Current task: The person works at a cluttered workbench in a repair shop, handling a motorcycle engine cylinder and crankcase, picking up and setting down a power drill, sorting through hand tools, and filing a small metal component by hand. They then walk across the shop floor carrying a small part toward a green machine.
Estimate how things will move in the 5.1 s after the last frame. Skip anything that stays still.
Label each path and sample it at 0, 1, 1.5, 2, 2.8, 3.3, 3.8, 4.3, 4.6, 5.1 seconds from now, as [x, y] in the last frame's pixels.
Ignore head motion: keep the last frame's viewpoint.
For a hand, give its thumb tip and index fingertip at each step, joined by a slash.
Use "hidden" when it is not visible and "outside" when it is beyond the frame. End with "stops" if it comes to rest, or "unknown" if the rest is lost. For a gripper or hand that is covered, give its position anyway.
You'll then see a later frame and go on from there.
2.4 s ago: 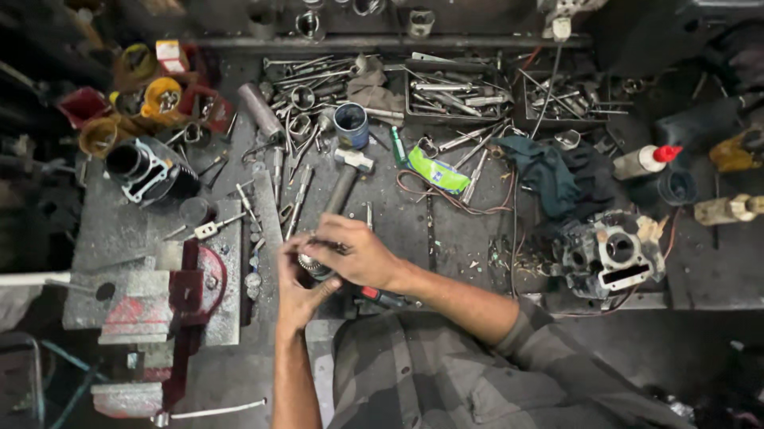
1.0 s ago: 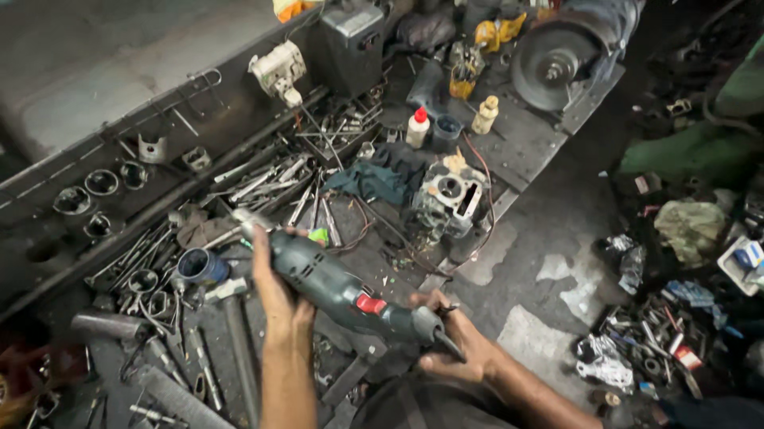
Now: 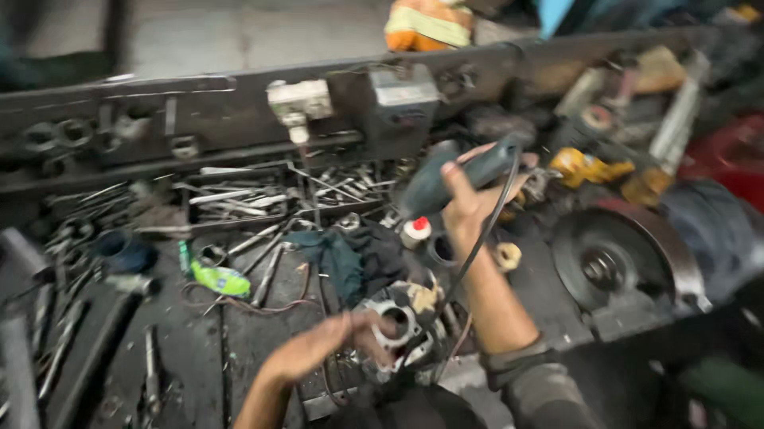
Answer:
dark green power drill: [460, 173] [442, 200] stops
black power cable: [322, 304] [331, 332] [330, 340] [308, 352] [322, 182] [302, 150] [257, 208] [311, 218] [385, 208] outside
reddish power cord: [263, 309] [263, 309] [263, 309] [263, 309] [423, 270] [393, 198] [360, 230] [353, 258] [304, 228] [334, 133]
twist drill bit: hidden [473, 152] [605, 278] [576, 324] hidden hidden hidden hidden [497, 250] hidden
left hand: [351, 318]/[392, 321] [349, 368]/[321, 351] [344, 373]/[335, 363] [308, 335]/[323, 342] [253, 151]/[285, 151] [238, 116]/[268, 115] [183, 172]/[216, 179] [219, 190]/[267, 195] [134, 116]/[204, 131] [194, 8]/[254, 47]
right hand: [451, 165]/[493, 152] [437, 181]/[459, 159] [651, 281]/[624, 277] [572, 322]/[556, 353] [457, 286]/[456, 277] [445, 113]/[444, 106] [413, 285]/[407, 280] [346, 365]/[356, 370] [473, 286]/[465, 273] outside

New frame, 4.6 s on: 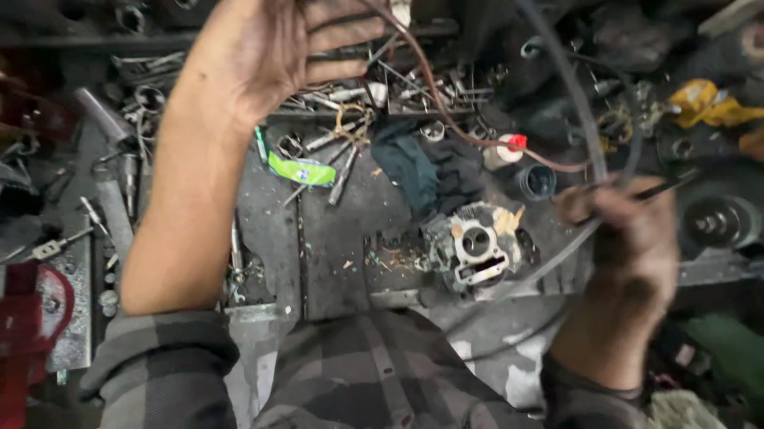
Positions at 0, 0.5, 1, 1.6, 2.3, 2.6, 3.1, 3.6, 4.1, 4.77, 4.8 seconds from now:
black power cable: [585, 119] outside outside stops
reddish power cord: [460, 129] [480, 13] [448, 101] [438, 137] [447, 138] [425, 110] [397, 117] [389, 116] [381, 114] [414, 89] [415, 89]
twist drill bit: [666, 186] hidden hidden hidden hidden hidden hidden hidden hidden [463, 124] [465, 124]
small metal piston: [433, 131] [433, 131] [433, 131] [433, 131] [433, 131] [414, 149] [384, 178] [381, 238] stops
left hand: outside outside outside [300, 166]/[278, 137] [368, 140]/[356, 131] [345, 173]/[333, 164] [325, 193]/[320, 204] [338, 197]/[346, 202] [336, 178]/[345, 168] [360, 115]/[369, 94] [364, 108]/[372, 86]
right hand: [622, 220]/[608, 205] outside outside [475, 172]/[476, 169] [387, 156]/[394, 129] [373, 116]/[380, 100] [386, 174]/[394, 164] [435, 119]/[441, 102] [441, 120]/[449, 111] [465, 130]/[461, 115] [466, 131]/[464, 118]

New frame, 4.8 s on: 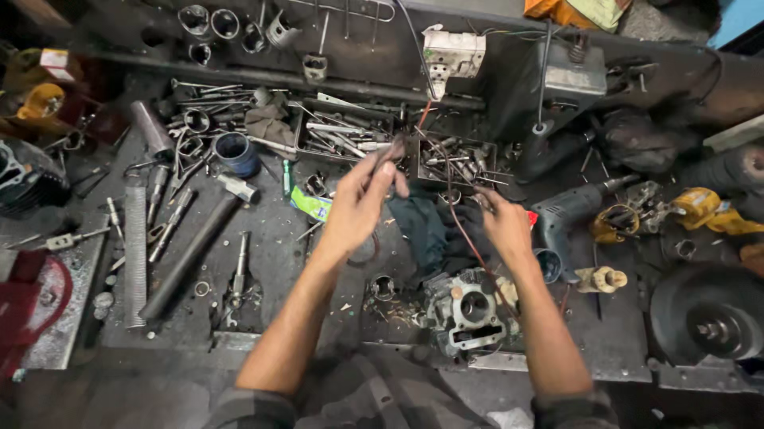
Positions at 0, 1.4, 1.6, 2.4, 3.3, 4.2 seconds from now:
reddish power cord: [439, 155] [577, 96] [565, 79] [556, 130] stops
twist drill bit: [480, 193] hidden hidden [359, 302] [243, 301] [219, 288]
left hand: [393, 169]/[403, 150] [312, 32]/[325, 16] unknown
right hand: [481, 200]/[480, 187] [737, 130]/[741, 122] [703, 5]/[702, 20] [355, 311]/[352, 293] [320, 190]/[323, 169] [431, 168]/[437, 171]

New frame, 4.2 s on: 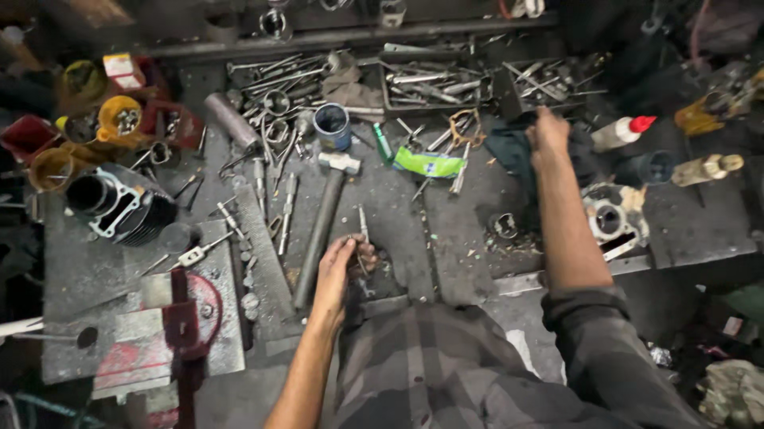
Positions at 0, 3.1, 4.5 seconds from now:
twist drill bit: [361, 260] hidden [382, 263]
left hand: [350, 242]/[363, 239] [369, 267]/[361, 255] [379, 270]/[369, 263]

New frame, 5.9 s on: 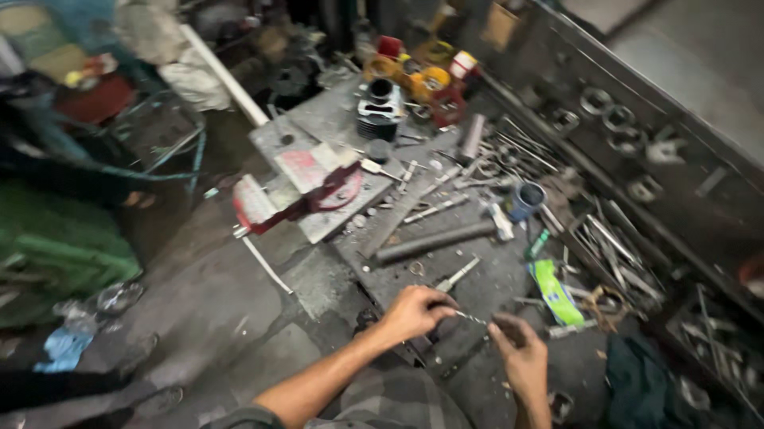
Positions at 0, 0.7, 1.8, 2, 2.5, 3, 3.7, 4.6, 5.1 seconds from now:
twist drill bit: [470, 318] [508, 320] stops
steel-handled hammer: [442, 240] [446, 238] [465, 266] stops
large flat file: [396, 214] [396, 214] [410, 203] [402, 225] [453, 278] [397, 296] [272, 280] [177, 276] [196, 248]
slim flat file with tang: [308, 131] [308, 131] [308, 131] [308, 131] [308, 131] [308, 131] [308, 131] [343, 88] [417, 236]
left hand: [453, 315]/[454, 306] [428, 269]/[428, 239] [395, 234]/[388, 209] [406, 247]/[393, 234] [453, 299]/[449, 293] [404, 318]/[399, 318] [272, 308]/[275, 309] [194, 260]/[191, 271] [225, 248]/[227, 254]
right hand: [493, 330]/[498, 318] [514, 329]/[498, 329] [502, 335]/[488, 339] [499, 336]/[486, 340] [490, 328]/[485, 317] [460, 328]/[457, 320] [343, 135]/[348, 132] [351, 72]/[365, 71] [402, 228]/[408, 231]

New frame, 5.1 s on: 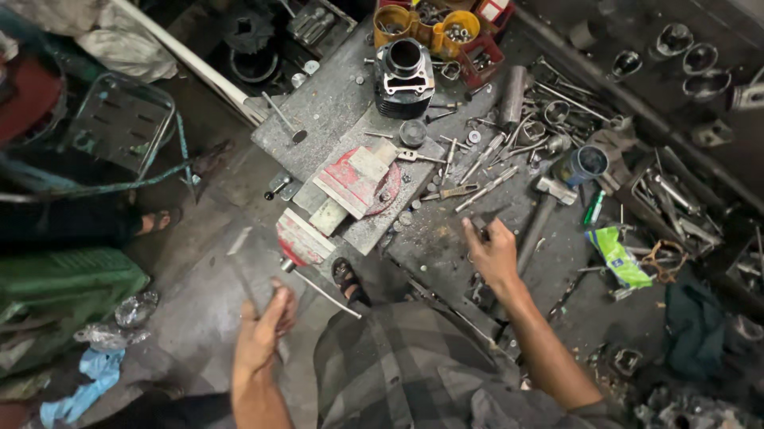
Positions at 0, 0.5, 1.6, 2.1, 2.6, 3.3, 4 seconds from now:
large flat file: [257, 304] [326, 280] [215, 384] [236, 339] [293, 312] [270, 311] [253, 364]
slim flat file with tang: [480, 229] [332, 281] [202, 369] [230, 322] [289, 292] [264, 288] [241, 349]
thin small needle file: [377, 135] [377, 135] [380, 99] [451, 149] [332, 301] [299, 338] [268, 374]
left hand: [284, 292]/[287, 297] [328, 291]/[344, 282] [217, 361]/[232, 377] [252, 320]/[259, 338] [327, 303]/[323, 295] [283, 308]/[301, 306] [237, 340]/[249, 355]
right hand: [462, 222]/[467, 223] [339, 298]/[344, 281] [378, 101]/[381, 100] [457, 140]/[437, 144] [344, 315]/[343, 303] [310, 330]/[294, 296] [444, 175]/[464, 172]

